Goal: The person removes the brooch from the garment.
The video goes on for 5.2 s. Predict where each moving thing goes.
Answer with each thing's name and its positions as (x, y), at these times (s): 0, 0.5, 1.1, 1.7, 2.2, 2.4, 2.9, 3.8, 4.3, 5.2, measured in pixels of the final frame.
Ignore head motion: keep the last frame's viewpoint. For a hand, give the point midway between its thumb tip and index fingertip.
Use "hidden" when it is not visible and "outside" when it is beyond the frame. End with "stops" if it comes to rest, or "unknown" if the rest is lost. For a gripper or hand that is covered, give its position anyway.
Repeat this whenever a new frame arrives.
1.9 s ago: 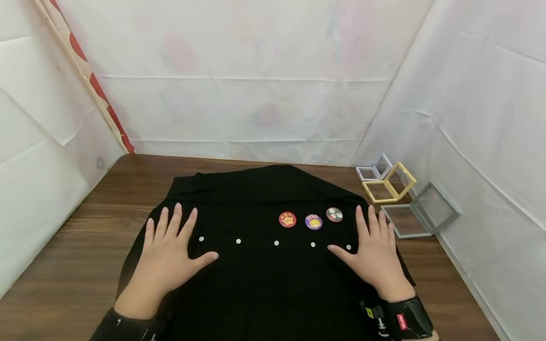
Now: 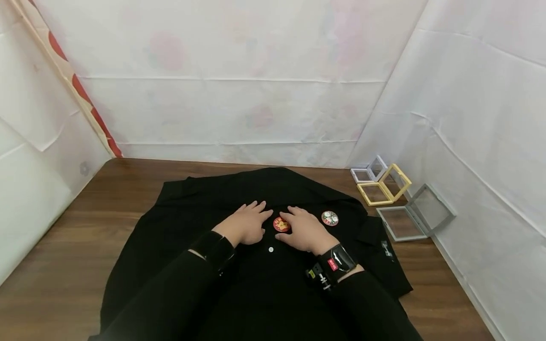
right hand: (270, 225) (273, 225) (272, 224) (276, 228) (278, 221) (281, 219) (280, 214) (277, 220) (275, 219) (271, 232)

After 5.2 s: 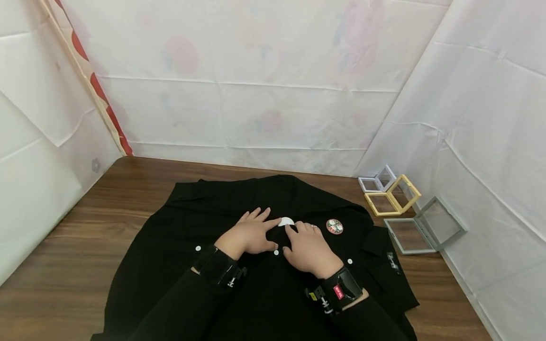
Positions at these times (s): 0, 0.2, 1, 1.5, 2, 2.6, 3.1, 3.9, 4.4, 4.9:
red round brooch with a yellow star: (286, 223) (286, 223) (286, 223) (286, 222) (287, 221) (284, 221) (274, 221) (271, 219) (270, 213) (268, 214)

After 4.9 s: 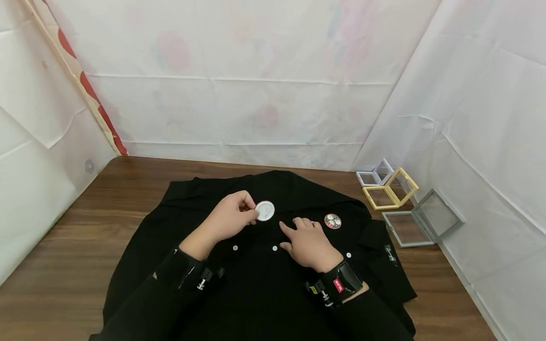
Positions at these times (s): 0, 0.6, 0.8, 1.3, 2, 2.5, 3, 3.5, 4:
red round brooch with a yellow star: (264, 210) (270, 214) (275, 217) (278, 215) (282, 217) stops
left hand: (249, 212) (255, 215) (259, 218) (262, 217) (265, 220) stops
right hand: (272, 235) (274, 235) (277, 231) (277, 221) stops

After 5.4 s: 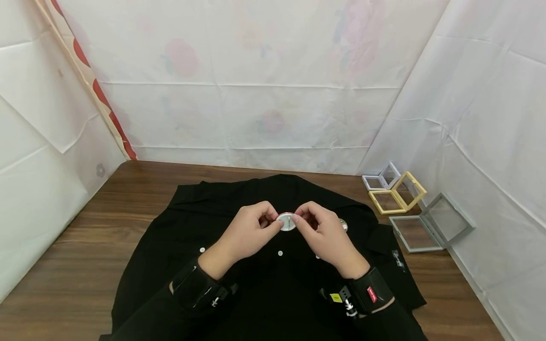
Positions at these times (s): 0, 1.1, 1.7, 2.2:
red round brooch with a yellow star: (287, 222) (294, 227) (297, 228) (314, 246)
left hand: (273, 224) (279, 230) (277, 226) (278, 236)
right hand: (286, 218) (278, 226) (281, 229) (304, 251)

